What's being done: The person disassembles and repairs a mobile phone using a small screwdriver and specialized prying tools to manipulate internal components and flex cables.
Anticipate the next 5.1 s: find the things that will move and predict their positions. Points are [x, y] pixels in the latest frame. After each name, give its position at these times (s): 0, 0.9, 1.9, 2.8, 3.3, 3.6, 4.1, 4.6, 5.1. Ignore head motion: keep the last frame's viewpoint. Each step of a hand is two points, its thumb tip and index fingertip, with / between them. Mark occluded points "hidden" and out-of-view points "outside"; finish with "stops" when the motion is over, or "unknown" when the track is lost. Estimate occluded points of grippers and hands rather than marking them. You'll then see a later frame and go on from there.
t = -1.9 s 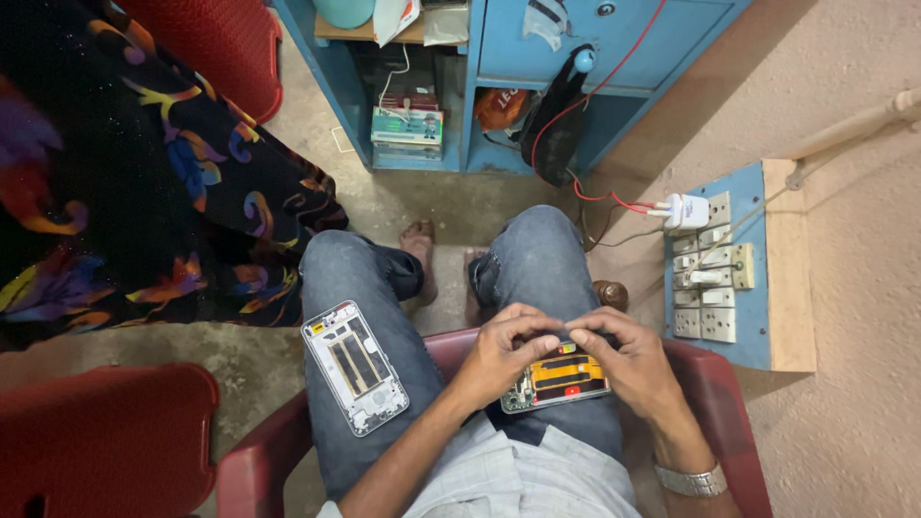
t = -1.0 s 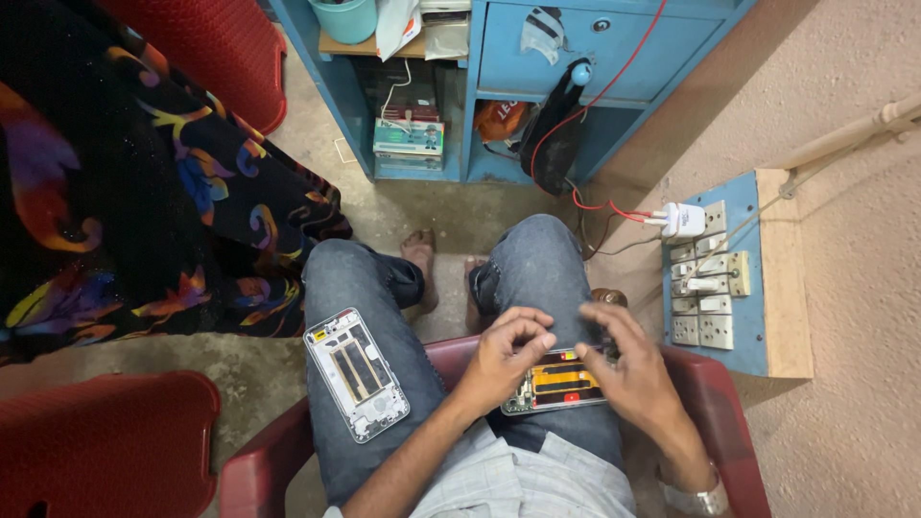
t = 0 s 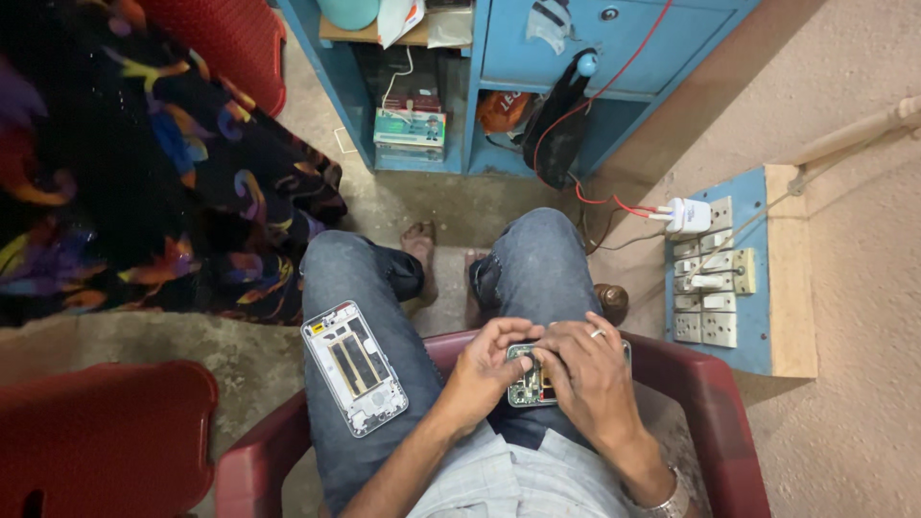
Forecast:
left hand: [531, 362]/[531, 326] [524, 350]/[529, 349] [522, 360]/[525, 336] [520, 354]/[530, 341] [521, 354]/[530, 340] [518, 351]/[527, 346] [518, 351]/[530, 347] [519, 367]/[511, 316] [520, 351]/[529, 343]

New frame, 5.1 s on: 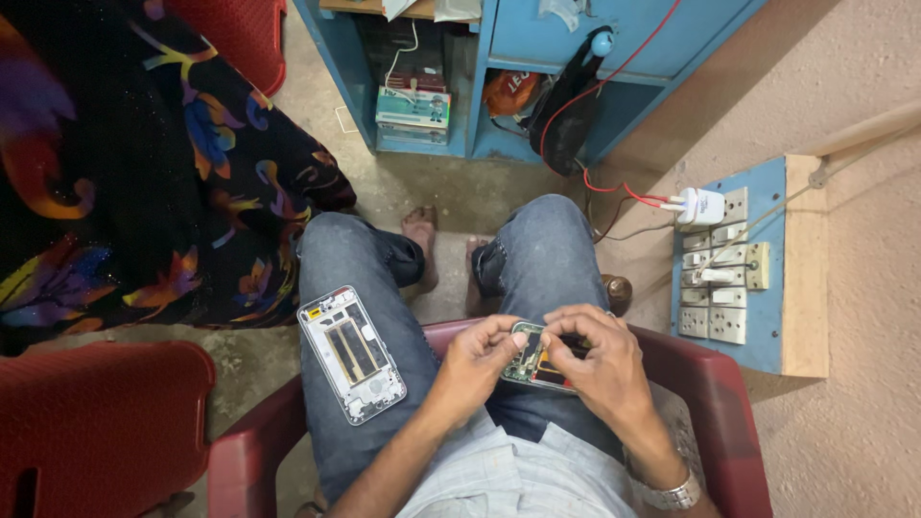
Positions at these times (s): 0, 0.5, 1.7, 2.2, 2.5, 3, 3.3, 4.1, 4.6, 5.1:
right hand: [549, 340]/[552, 332] [546, 336]/[550, 329] [538, 344]/[543, 335] stops

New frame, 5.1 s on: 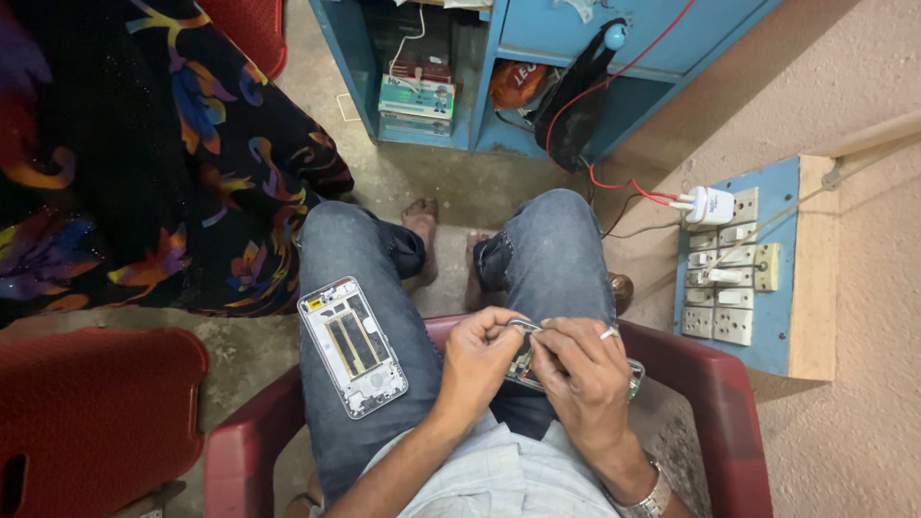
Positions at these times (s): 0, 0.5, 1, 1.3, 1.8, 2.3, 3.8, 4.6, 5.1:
opened phone with orange flex cables: [570, 361] [570, 360] [569, 362] [571, 360] [547, 360] [535, 379] [535, 393] [468, 328] [467, 328]
left hand: [519, 329]/[528, 327] [519, 329]/[526, 328] [520, 325]/[525, 326] [527, 320]/[530, 325] [532, 327]/[537, 321] [522, 324]/[521, 319] [544, 341]/[543, 336] [476, 317]/[474, 317] [464, 326]/[471, 321]
right hand: [536, 343]/[541, 332] [534, 345]/[540, 333] [531, 345]/[536, 331] [538, 344]/[541, 332] [541, 338]/[549, 331] [537, 341]/[532, 323] [548, 355]/[549, 349] outside outside

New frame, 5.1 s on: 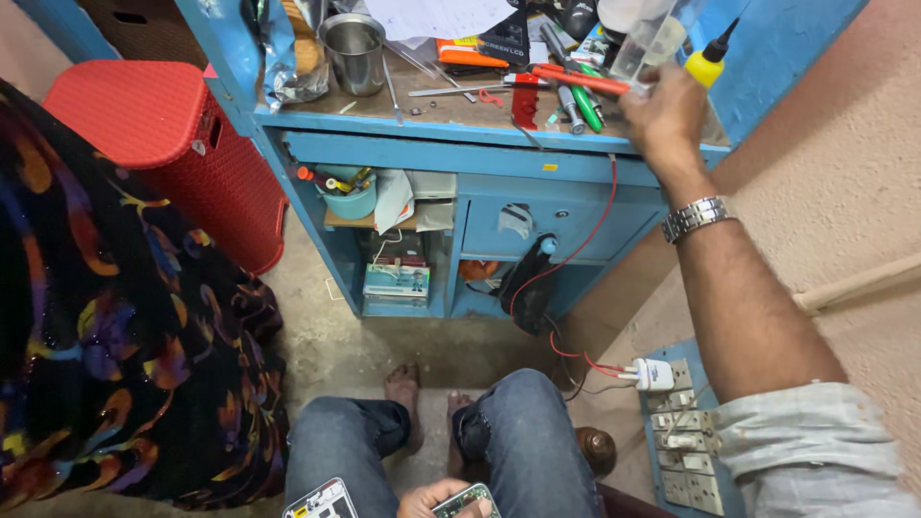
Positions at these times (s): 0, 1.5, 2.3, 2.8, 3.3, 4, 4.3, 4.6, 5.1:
opened phone with orange flex cables: [475, 512] outside outside outside outside stops
metal tweezers: hidden [566, 337] [626, 501] outside outside outside outside outside outside
red-handled tool: [580, 81] [545, 115] hidden hidden hidden hidden hidden hidden hidden
left hand: [471, 510]/[478, 503] [498, 491]/[495, 491] [540, 496]/[539, 497] [548, 516]/[547, 516] outside outside stops
right hand: [632, 91]/[646, 76] [588, 404]/[564, 381] [576, 501]/[574, 490] outside/[573, 508] outside/[567, 515] outside outside outside [582, 517]/[579, 505]

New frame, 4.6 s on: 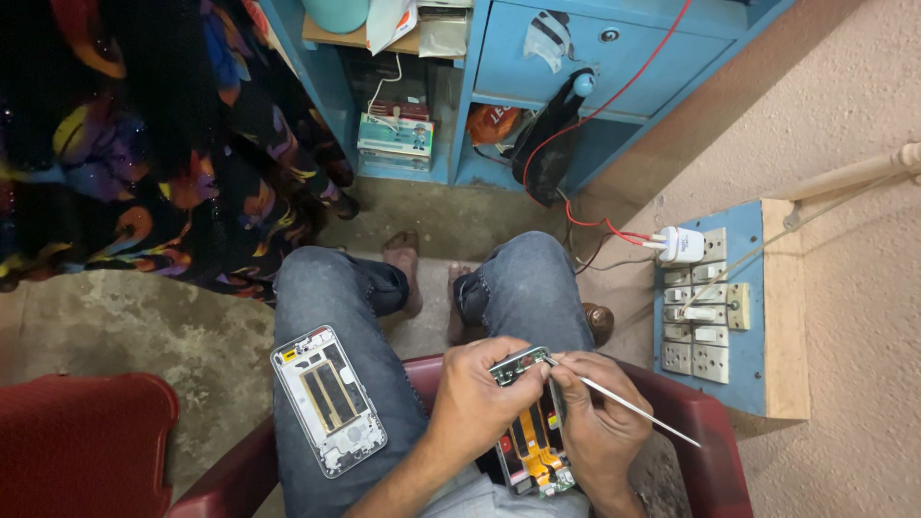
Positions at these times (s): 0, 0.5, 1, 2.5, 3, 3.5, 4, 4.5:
opened phone with orange flex cables: [531, 422] [530, 421] [522, 409] [522, 413] [520, 410] [520, 402] [521, 396] [522, 394]
metal tweezers: [625, 403] [641, 385] [586, 423] [587, 429] [578, 419] [610, 401] [582, 397] [587, 394]
left hand: [540, 369]/[536, 362] [538, 363]/[536, 362] [517, 341]/[526, 347] [518, 341]/[526, 344] [515, 339]/[522, 342] [515, 339]/[523, 341] stops
right hand: [556, 369]/[565, 363] [579, 361]/[577, 351] [540, 386]/[559, 370] [542, 388]/[553, 377] [533, 387]/[551, 366] [572, 373]/[564, 351] [547, 376]/[555, 361] [550, 373]/[555, 360]

